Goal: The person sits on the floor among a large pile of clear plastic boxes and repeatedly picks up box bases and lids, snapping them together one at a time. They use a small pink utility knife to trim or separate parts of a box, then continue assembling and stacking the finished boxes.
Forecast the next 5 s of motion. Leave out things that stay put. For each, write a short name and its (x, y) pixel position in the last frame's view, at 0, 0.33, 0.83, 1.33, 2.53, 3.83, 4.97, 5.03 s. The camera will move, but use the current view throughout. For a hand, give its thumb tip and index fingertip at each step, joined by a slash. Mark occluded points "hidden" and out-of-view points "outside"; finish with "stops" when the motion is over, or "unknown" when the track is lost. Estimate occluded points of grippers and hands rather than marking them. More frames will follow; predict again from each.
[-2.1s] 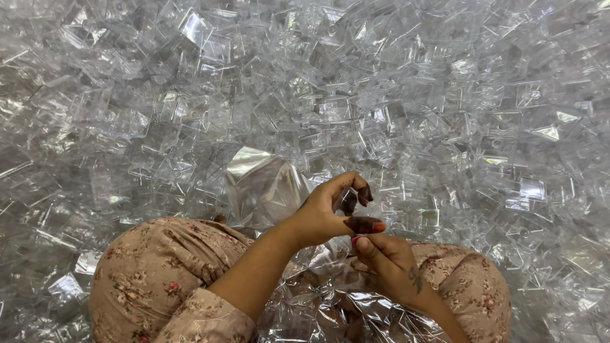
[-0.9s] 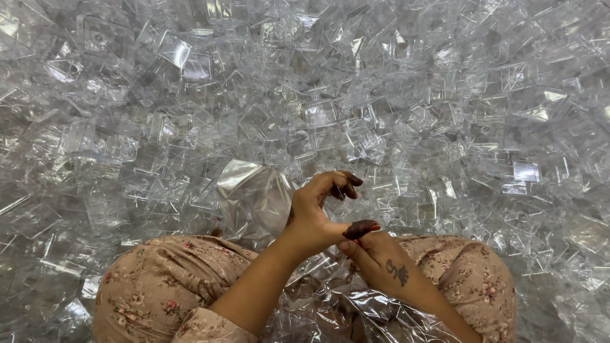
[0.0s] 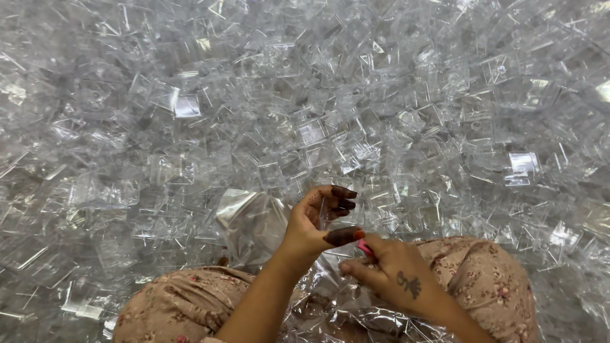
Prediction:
pink utility knife: (365, 249) (362, 255) (373, 246) (364, 237) (412, 239) (393, 236) (385, 238) (385, 237)
clear plastic box: (343, 218) (347, 224) (336, 208) (335, 208) (370, 243) (349, 224) (343, 237) (343, 237)
left hand: (357, 235)/(347, 196) (368, 241)/(354, 203) (350, 214)/(338, 186) (342, 215)/(330, 184) (368, 278)/(354, 202) (342, 228)/(345, 202) (327, 204)/(343, 213) (329, 205)/(344, 213)
right hand: (344, 264)/(360, 250) (346, 259)/(367, 281) (350, 252)/(378, 266) (353, 238)/(362, 263) (383, 231)/(386, 227) (375, 231)/(376, 240) (361, 250)/(365, 248) (361, 245)/(365, 249)

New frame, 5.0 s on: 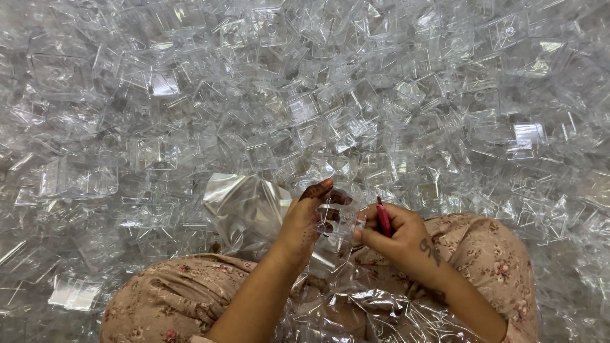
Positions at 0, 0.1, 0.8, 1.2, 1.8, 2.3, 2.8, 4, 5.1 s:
pink utility knife: (383, 218) (383, 217) (421, 207) (397, 226) (374, 218) (371, 223) (374, 222) (401, 213) (398, 217)
clear plastic box: (340, 219) (340, 219) (329, 203) (331, 208) (334, 208) (331, 203) (333, 202) (357, 214) (356, 211)
left hand: (323, 186)/(340, 195) (325, 187)/(341, 194) (308, 177)/(331, 190) (314, 179)/(340, 195) (309, 182)/(337, 193) (302, 181)/(328, 183) (308, 180)/(335, 192) (367, 246)/(347, 181) (354, 236)/(340, 182)
right hand: (358, 232)/(363, 229) (358, 227)/(362, 230) (389, 201)/(385, 194) (370, 219)/(366, 209) (344, 240)/(381, 224) (346, 233)/(384, 232) (349, 228)/(387, 229) (367, 213)/(365, 195) (370, 207)/(367, 188)

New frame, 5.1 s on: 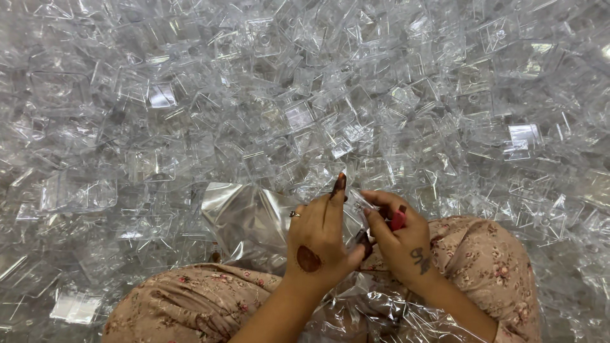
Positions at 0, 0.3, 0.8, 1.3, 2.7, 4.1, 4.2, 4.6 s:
pink utility knife: (397, 220) (402, 223) (417, 219) (395, 239) (356, 240) (423, 212) (423, 211) (419, 216)
clear plastic box: (356, 215) (357, 215) (363, 218) (353, 209) (280, 182) (359, 189) (359, 187) (358, 200)
left hand: (354, 240)/(338, 188) (357, 238)/(340, 184) (366, 247)/(343, 192) (357, 234)/(327, 182) (308, 183)/(256, 166) (343, 216)/(319, 176) (346, 220)/(319, 176) (354, 232)/(330, 179)
right hand: (369, 211)/(366, 193) (370, 213)/(367, 197) (380, 212)/(377, 199) (365, 230)/(375, 192) (340, 245)/(340, 209) (406, 197)/(409, 164) (404, 198)/(406, 163) (391, 206)/(395, 170)

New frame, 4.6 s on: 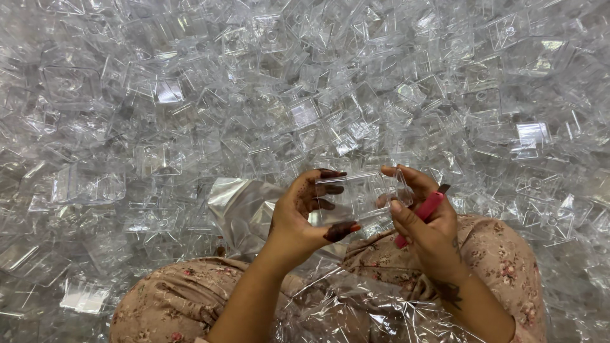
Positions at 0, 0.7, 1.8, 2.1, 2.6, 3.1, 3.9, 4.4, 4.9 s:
pink utility knife: (423, 214) (414, 212) (393, 224) (382, 234) (390, 226) (395, 218) (397, 214) (400, 222) (376, 223)
clear plastic box: (362, 197) (355, 203) (356, 201) (357, 203) (375, 201) (371, 209) (357, 196) (341, 189) (358, 202)
left hand: (357, 229)/(334, 176) (340, 217)/(342, 189) (369, 222)/(340, 177) (350, 203)/(345, 177) (329, 211)/(340, 191) (342, 222)/(348, 205) (334, 211)/(343, 202) (320, 199)/(326, 195) (331, 205)/(340, 201)
right hand: (395, 204)/(400, 168) (385, 211)/(387, 174) (375, 214)/(373, 214) (361, 226)/(357, 222) (373, 214)/(373, 212) (379, 219)/(369, 196) (376, 208)/(375, 198) (390, 196)/(375, 205) (345, 235)/(378, 230)

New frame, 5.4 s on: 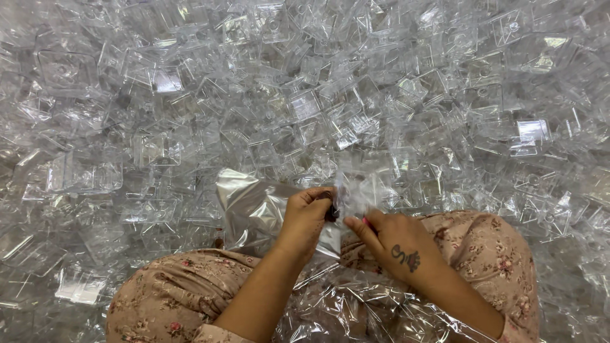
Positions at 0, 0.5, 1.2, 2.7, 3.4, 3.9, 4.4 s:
pink utility knife: (366, 221) (403, 185) (415, 206) (456, 270) (424, 303) (372, 216) (417, 191)
clear plastic box: (358, 197) (348, 186) (369, 193) (403, 250) (399, 269) (386, 257) (376, 199)
left hand: (329, 199)/(338, 194) (322, 200)/(327, 186) (367, 222)/(343, 180) (371, 282)/(380, 229) (400, 307)/(401, 248) (381, 287)/(385, 241) (373, 226)/(365, 186)
right hand: (346, 226)/(374, 237) (371, 196)/(388, 188) (391, 196)/(387, 185) (435, 249)/(439, 235) (408, 306)/(394, 278) (380, 217)/(370, 199) (395, 186)/(387, 186)

